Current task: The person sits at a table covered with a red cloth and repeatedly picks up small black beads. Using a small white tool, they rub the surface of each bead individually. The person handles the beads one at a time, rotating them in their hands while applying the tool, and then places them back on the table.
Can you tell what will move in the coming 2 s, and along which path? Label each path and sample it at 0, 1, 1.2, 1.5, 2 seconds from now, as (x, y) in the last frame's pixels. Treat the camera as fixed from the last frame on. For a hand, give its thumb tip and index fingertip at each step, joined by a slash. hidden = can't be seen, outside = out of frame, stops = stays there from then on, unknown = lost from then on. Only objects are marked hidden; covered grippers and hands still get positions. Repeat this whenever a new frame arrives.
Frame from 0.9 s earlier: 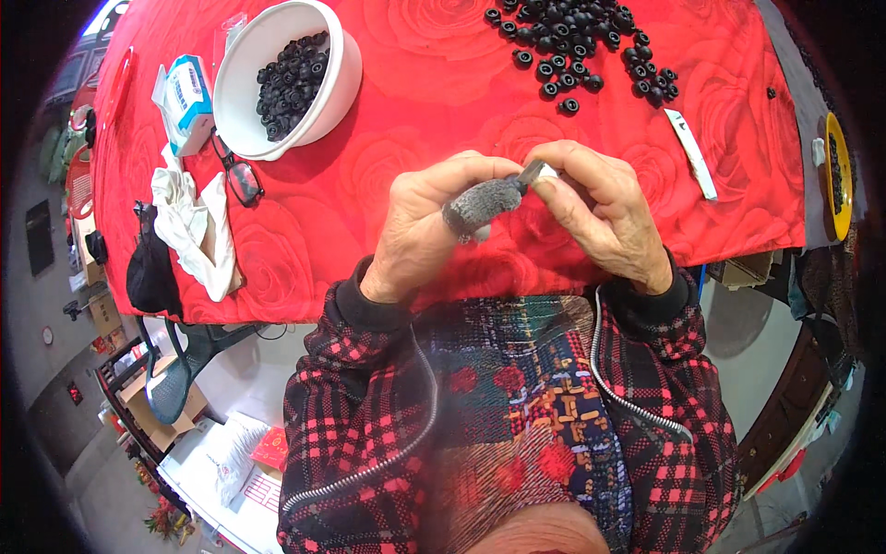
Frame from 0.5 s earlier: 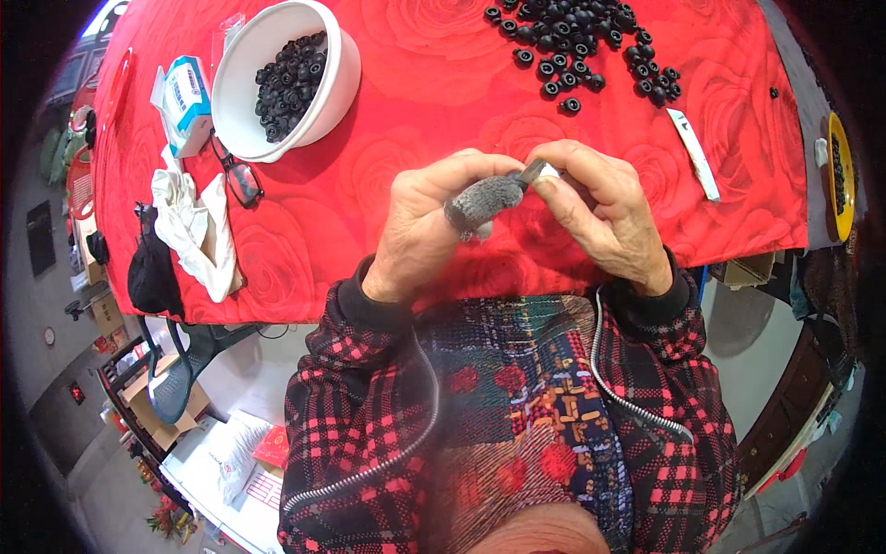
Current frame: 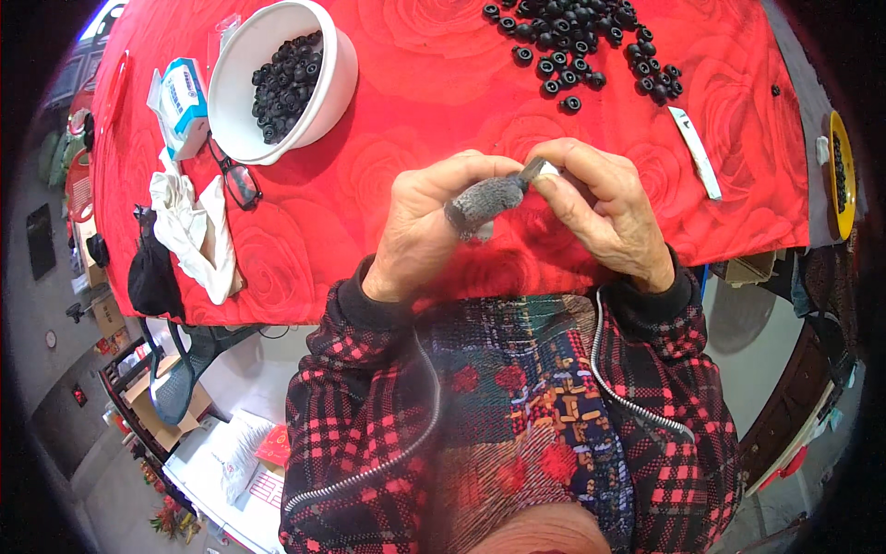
small white tool with a metal blade: (541, 170) (535, 203) (533, 218) (562, 165) (622, 153)
left hand: (505, 192)/(521, 174) (489, 188)/(510, 161) (488, 196)/(508, 164) (290, 145)/(282, 106) (504, 103)/(511, 84)
right hand: (543, 182)/(536, 167) (531, 216)/(518, 160) (532, 221)/(517, 172) (566, 177)/(570, 143) (602, 151)/(616, 125)

